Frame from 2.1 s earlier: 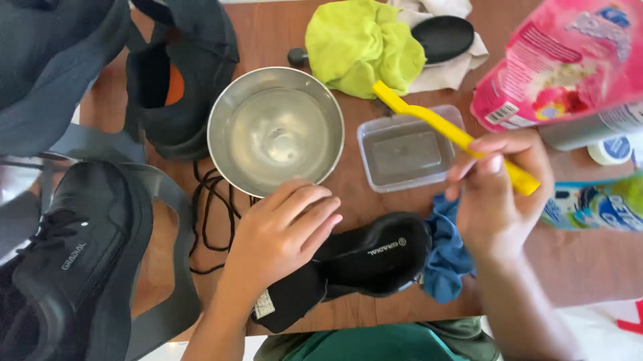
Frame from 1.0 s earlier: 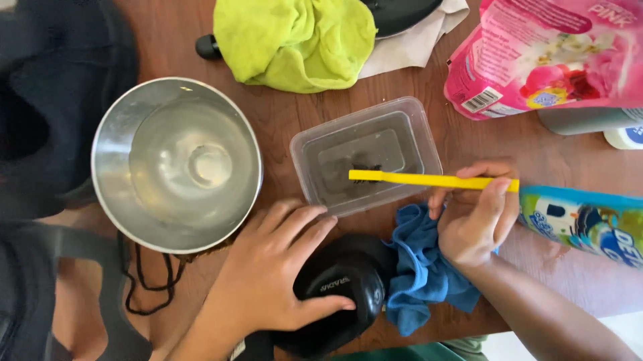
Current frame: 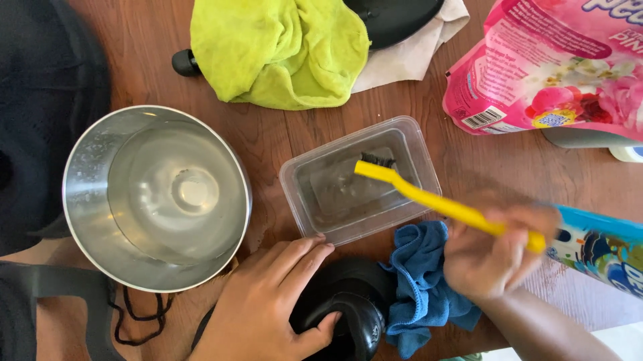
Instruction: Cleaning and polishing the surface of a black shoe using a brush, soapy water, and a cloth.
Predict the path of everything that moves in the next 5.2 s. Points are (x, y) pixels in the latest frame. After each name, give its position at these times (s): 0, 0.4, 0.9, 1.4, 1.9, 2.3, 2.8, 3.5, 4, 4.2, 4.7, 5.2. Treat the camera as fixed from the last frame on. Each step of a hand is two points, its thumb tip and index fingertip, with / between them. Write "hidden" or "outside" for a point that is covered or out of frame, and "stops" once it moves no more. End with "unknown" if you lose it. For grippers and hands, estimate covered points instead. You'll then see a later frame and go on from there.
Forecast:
yellow cleaning brush: (447, 207) (424, 208) (428, 228) (428, 238) (412, 218) (451, 238) outside outside outside (355, 351) outside outside
black unlaced shoe: (306, 319) (306, 321) (304, 323) (303, 331) (282, 352) outside (280, 360) (281, 358) (282, 355) (283, 351) outside (277, 358)
left hand: (336, 313)/(330, 247) (335, 315)/(329, 246) (334, 316)/(328, 250) (331, 316)/(323, 251) (284, 356)/(311, 312) (266, 348)/(307, 350) outside/(303, 338) outside/(291, 340) outside/(298, 338) outside/(303, 338) outside outside/(307, 342)
right hand: (517, 232)/(504, 217) (485, 216)/(469, 209) (491, 254)/(473, 238) (486, 258)/(479, 243) (454, 222)/(468, 225) (525, 250)/(479, 237) outside outside outside (392, 359)/outside outside outside

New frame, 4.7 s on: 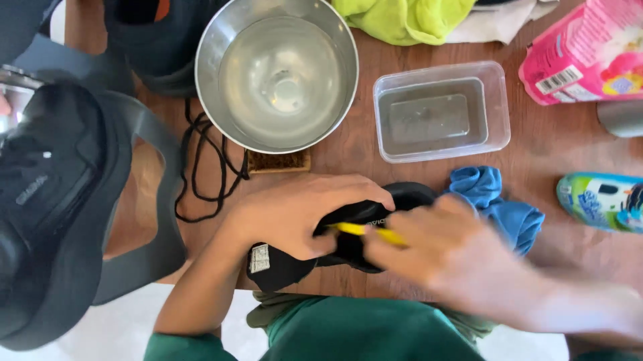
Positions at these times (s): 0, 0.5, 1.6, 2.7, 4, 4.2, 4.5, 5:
yellow cleaning brush: (390, 237) (385, 249) (420, 239) (439, 224) (403, 235) (407, 249) (361, 244) (370, 223)
black unlaced shoe: (344, 233) (343, 230) (344, 233) (347, 230) (337, 242) (338, 239) (325, 243) (333, 231)
left hand: (328, 235)/(390, 210) (346, 217)/(387, 205) (362, 214)/(385, 207) (351, 259)/(390, 201) (328, 243)/(358, 204) (212, 280)/(217, 254) (278, 326)/(237, 234) (338, 268)/(304, 205)
right hand: (387, 235)/(374, 237) (369, 246)/(360, 243) (462, 256)/(416, 241) (476, 233)/(430, 222) (426, 254)/(391, 227) (430, 259)/(447, 272) (372, 248)/(361, 255) (382, 224)/(407, 239)

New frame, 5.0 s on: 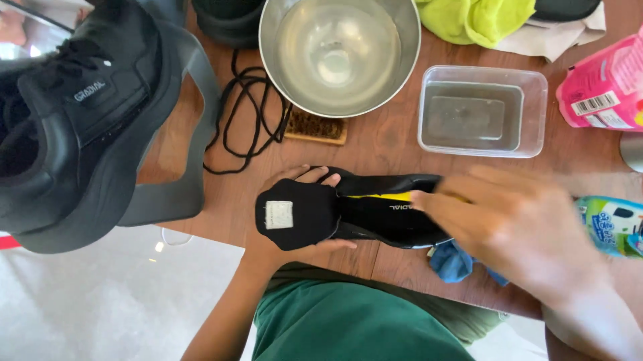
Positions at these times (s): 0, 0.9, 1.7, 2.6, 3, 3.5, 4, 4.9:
yellow cleaning brush: (410, 198) (398, 219) (393, 217) (404, 226) (427, 233) (426, 224) (455, 204) (434, 201)
left hand: (356, 245)/(335, 177) (355, 246)/(338, 178) (355, 249)/(336, 180) (367, 250)/(332, 177) (375, 246)/(338, 173) (381, 239)/(349, 165) (373, 244)/(343, 171) (374, 239)/(376, 167)
right hand: (421, 200)/(444, 217) (427, 240)/(394, 217) (404, 222)/(373, 212) (389, 229)/(400, 234) (455, 261)/(421, 236) (452, 237)/(422, 221) (459, 196)/(462, 190) (440, 197)/(444, 203)

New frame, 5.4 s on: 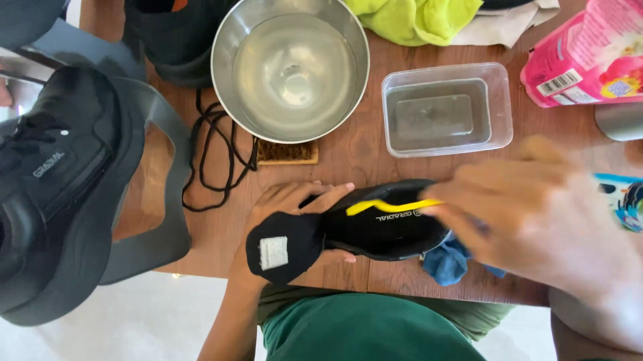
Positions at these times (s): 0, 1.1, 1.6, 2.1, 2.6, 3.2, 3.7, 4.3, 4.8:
yellow cleaning brush: (424, 204) (461, 241) (549, 111) (517, 115) (505, 120) (541, 133) (524, 121) (471, 205) (440, 207)
black unlaced shoe: (352, 223) (356, 227) (433, 236) (390, 213) (393, 192) (391, 189) (380, 200) (362, 214) (353, 213)
left hand: (360, 259)/(350, 184) (357, 267)/(345, 192) (376, 255)/(446, 183) (411, 192)/(415, 159) (395, 233)/(422, 162) (408, 205)/(420, 166) (398, 183)/(417, 165) (387, 182)/(408, 167) (388, 189)/(400, 167)
right hand: (428, 199)/(441, 202) (456, 256)/(466, 242) (583, 120)/(593, 123) (570, 106)/(541, 111) (552, 106)/(527, 116) (594, 135)/(564, 136) (585, 110)/(578, 120) (505, 195)/(500, 191) (430, 207)/(448, 206)

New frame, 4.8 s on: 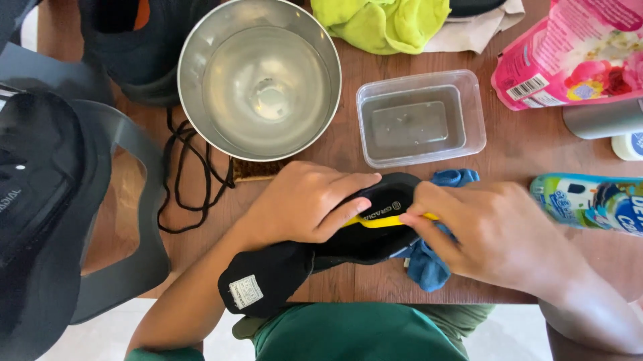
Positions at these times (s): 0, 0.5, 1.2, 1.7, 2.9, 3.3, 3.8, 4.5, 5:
yellow cleaning brush: (417, 218) (422, 207) (484, 294) (404, 288) (365, 272) (378, 267) (360, 274) (374, 263) (357, 282)
black unlaced shoe: (332, 229) (337, 230) (364, 285) (384, 280) (357, 257) (356, 255) (361, 260) (367, 257) (369, 266)
left hand: (364, 202)/(376, 179) (354, 219)/(368, 181) outside/(320, 335) outside/(376, 326) (312, 281)/(294, 242) (307, 279)/(291, 242) (317, 284)/(293, 247) (326, 290)/(295, 247) (329, 295)/(295, 252)
right hand: (407, 218)/(425, 216) (429, 199)/(436, 206) (501, 325)/(514, 297) (416, 302)/(413, 281) (388, 276)/(370, 279) (432, 281)/(379, 268) (367, 286)/(347, 278) (404, 271)/(371, 264) (366, 305)/(356, 282)

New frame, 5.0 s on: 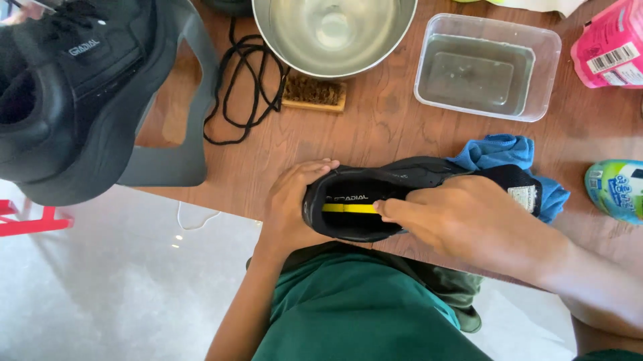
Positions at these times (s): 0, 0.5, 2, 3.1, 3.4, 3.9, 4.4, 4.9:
yellow cleaning brush: (387, 210) (422, 194) (385, 199) (374, 192) (375, 195) (395, 185) (420, 176) (410, 195)
black unlaced shoe: (402, 198) (396, 193) (400, 172) (393, 176) stops
left hand: (355, 221)/(330, 171) (352, 220)/(332, 167) (369, 252)/(340, 158) (370, 247)/(333, 154) (370, 245)/(335, 157) (368, 244)/(336, 157) (370, 246)/(337, 160) (370, 251)/(339, 163)
right hand: (391, 232)/(385, 210) (435, 226)/(426, 197) (384, 222)/(386, 210) (366, 217)/(352, 188) (365, 206)/(358, 185) (386, 193)/(378, 185) (426, 176)/(439, 169) (403, 201)/(414, 200)

